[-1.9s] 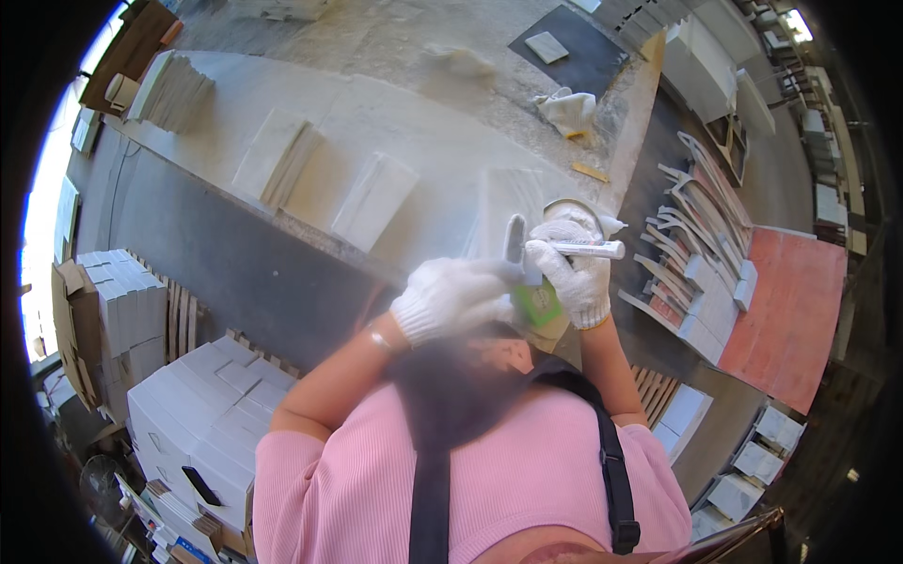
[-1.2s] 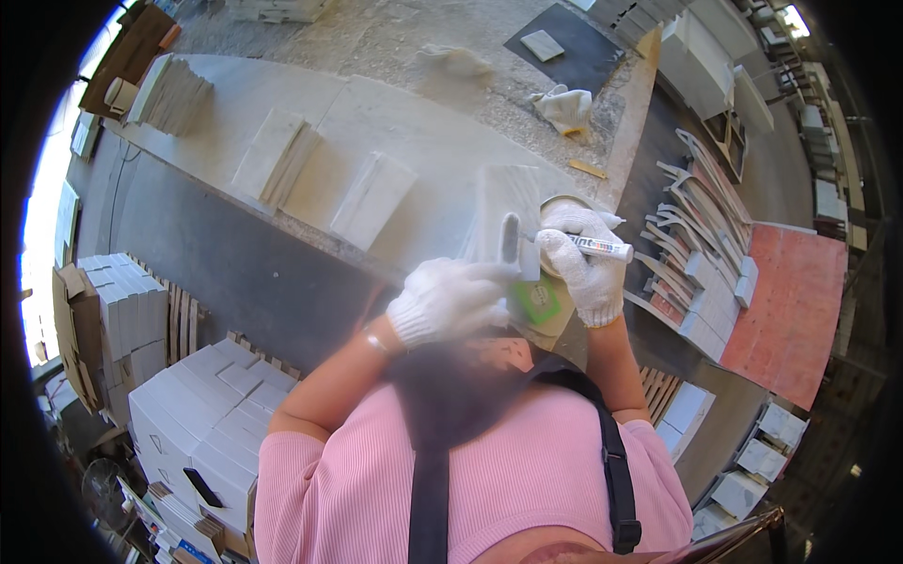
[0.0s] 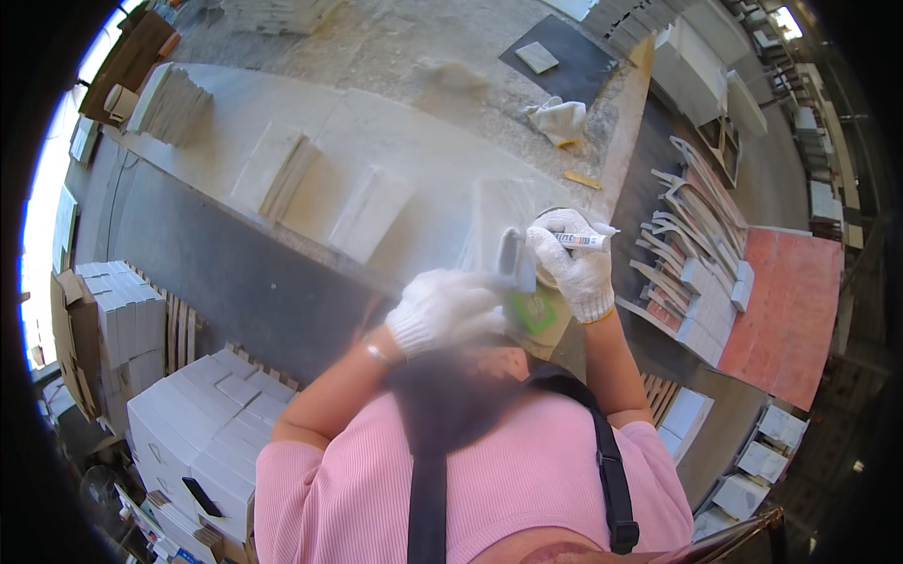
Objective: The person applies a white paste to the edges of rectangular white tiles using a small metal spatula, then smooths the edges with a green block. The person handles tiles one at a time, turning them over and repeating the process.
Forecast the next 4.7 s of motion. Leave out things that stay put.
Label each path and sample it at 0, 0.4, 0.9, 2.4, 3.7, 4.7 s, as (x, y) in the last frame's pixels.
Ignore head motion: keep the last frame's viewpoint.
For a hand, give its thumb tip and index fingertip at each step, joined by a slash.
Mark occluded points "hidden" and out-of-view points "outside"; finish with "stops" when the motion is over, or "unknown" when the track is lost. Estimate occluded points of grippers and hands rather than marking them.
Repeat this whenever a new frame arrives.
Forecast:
white paint marker: (570, 240) (560, 243) (563, 239) (569, 239) (565, 265) (556, 260)
right hand: (532, 232)/(532, 233) (523, 243)/(524, 242) (528, 238)/(529, 238) (532, 240)/(533, 241) (523, 266)/(527, 265) (515, 270)/(515, 268)

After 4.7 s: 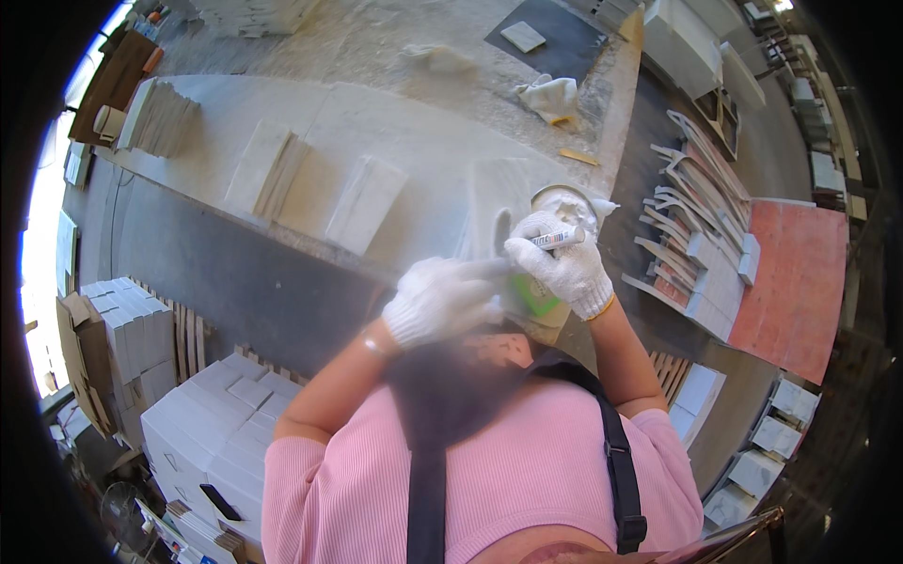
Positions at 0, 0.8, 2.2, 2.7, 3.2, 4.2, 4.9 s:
white paint marker: (555, 238) (578, 231) (574, 233) (569, 225) (565, 228) (566, 209) (556, 213)
left hand: (494, 311)/(482, 298) (495, 300)/(490, 285) (497, 293)/(495, 280) (496, 296)/(494, 281) (499, 295)/(500, 275) stops
right hand: (513, 251)/(513, 249) (523, 232)/(522, 234) (523, 238)/(522, 238) (532, 227)/(533, 232) (524, 237)/(526, 241) (531, 215)/(533, 211) (521, 226)/(524, 227)

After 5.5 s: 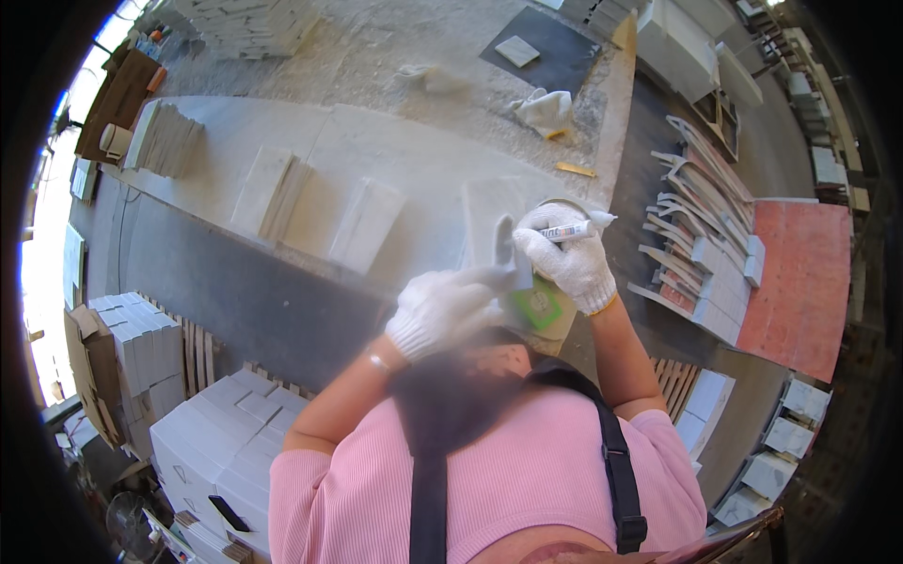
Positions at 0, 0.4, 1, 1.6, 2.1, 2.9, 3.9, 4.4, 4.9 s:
white paint marker: (562, 231) (567, 230) (569, 223) (601, 232) (574, 252) (565, 250) (369, 86) stops
small white and gray stone piece: (505, 243) (506, 241) (508, 240) (502, 239) (505, 237) (505, 237) (501, 252) (501, 251) (577, 250)
left hand: (496, 311)/(492, 298) (496, 312)/(494, 295) (501, 306)/(489, 297) (495, 307)/(492, 286) (468, 265)/(477, 239) (481, 262)/(491, 234) (380, 129)/(372, 119) (451, 115)/(447, 102) (535, 116)/(517, 102)
right hand: (522, 239)/(524, 240) (523, 231)/(522, 236) (534, 222)/(534, 223) (584, 221)/(570, 225) (548, 245)/(538, 250) (523, 231)/(519, 234) (506, 278)/(525, 271) (520, 269)/(523, 265) (588, 263)/(587, 255)

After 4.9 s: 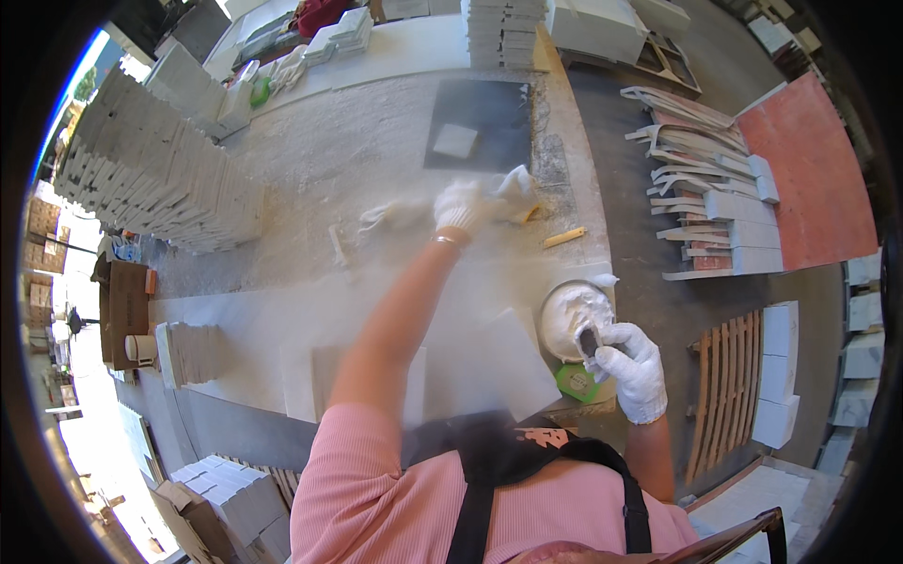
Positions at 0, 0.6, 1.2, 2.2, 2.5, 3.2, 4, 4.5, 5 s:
small white and gray stone piece: (588, 343) (577, 298) (513, 194) (508, 190) (505, 190) (499, 191) hidden hidden hidden
loose white glove with yellow cuff: (515, 196) (483, 204) (482, 200) (495, 210) (488, 211) (496, 216) (493, 220) (503, 213) (491, 220)
left hand: (502, 203)/(480, 193) (468, 219)/(473, 189) (460, 215)/(457, 200) (499, 211)/(485, 186) (497, 217)/(484, 185) (505, 214)/(488, 185) (486, 199)/(488, 192) (482, 199)/(485, 190) (478, 198)/(482, 182)
right hand: (602, 352)/(600, 340) (586, 303)/(583, 292) (521, 206)/(520, 200) (512, 196)/(511, 187) (496, 219)/(499, 216) (502, 185)/(502, 183) (502, 208)/(493, 198) (502, 194)/(504, 193) (489, 201)/(497, 197)

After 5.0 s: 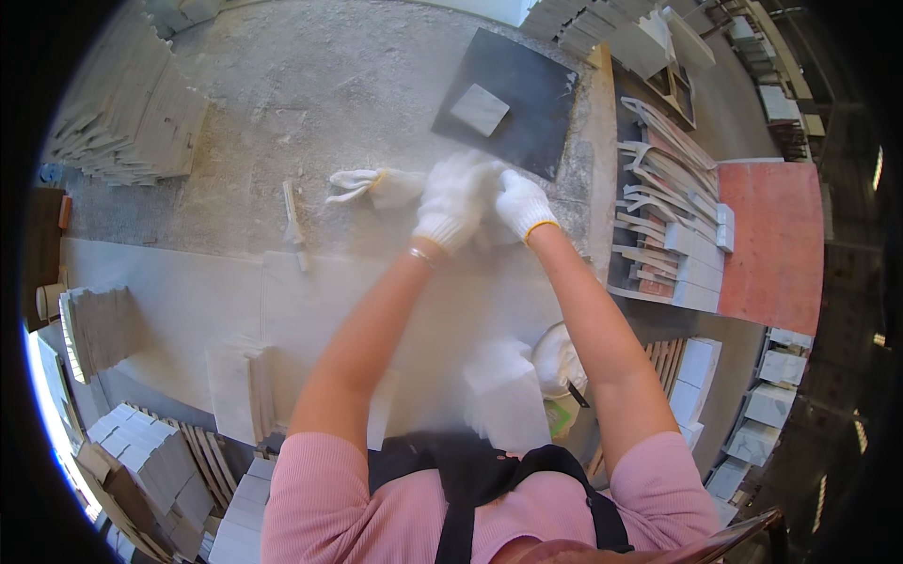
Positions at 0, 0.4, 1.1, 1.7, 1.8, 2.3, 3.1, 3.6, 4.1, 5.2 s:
small white and gray stone piece: hidden hidden hidden hidden hidden (482, 234) (402, 296) (403, 310) stops
loose white glove with yellow cuff: (490, 216) (504, 212) (492, 215) (490, 206) (493, 206) (493, 192) stops
left hand: (485, 186)/(495, 168) (483, 191)/(496, 171) (477, 183)/(490, 159) (490, 191)/(493, 168) (489, 190)/(493, 166) (444, 209)/(434, 177) (373, 286)/(357, 259) (384, 383)/(375, 352) (441, 436)/(427, 404) (488, 437)/(459, 389)
right hand: (490, 189)/(496, 185) (512, 177)/(512, 181) (493, 184)/(489, 184) (502, 212)/(511, 200) (505, 207)/(509, 199) (507, 238)/(502, 241) (576, 356)/(560, 345) (526, 339)/(505, 306) (560, 439)/(544, 428) (549, 438)/(539, 425)

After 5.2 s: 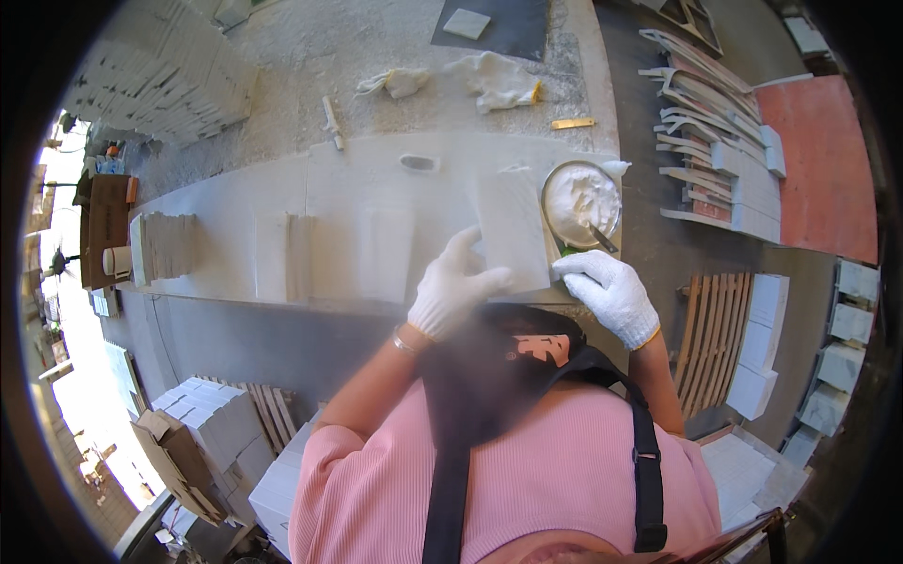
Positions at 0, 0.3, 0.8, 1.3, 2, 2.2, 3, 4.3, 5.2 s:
rectangular white tile: (512, 233) (510, 233) (529, 250) (565, 278) (563, 269) (558, 261) (548, 247) (527, 253) (528, 252)
green sanding block: (566, 254) (566, 254) (566, 254) (566, 254) (566, 254) (566, 254) (563, 279) (601, 254) (581, 215)
left hand: (503, 268)/(477, 232) (502, 273)/(478, 246) (501, 291)/(491, 260) (529, 301)/(530, 269) (531, 273)/(523, 241) (550, 251)/(541, 223) (536, 278)/(543, 205) (534, 288)/(543, 221) (532, 282)/(544, 218)
right hand: (572, 276)/(561, 263) (585, 217)/(579, 198) (531, 188)/(529, 163) (609, 252)/(593, 221) (609, 251)/(596, 225) (605, 256)/(597, 232) (566, 305)/(578, 278) (602, 259)/(613, 213) (577, 251)/(600, 201)

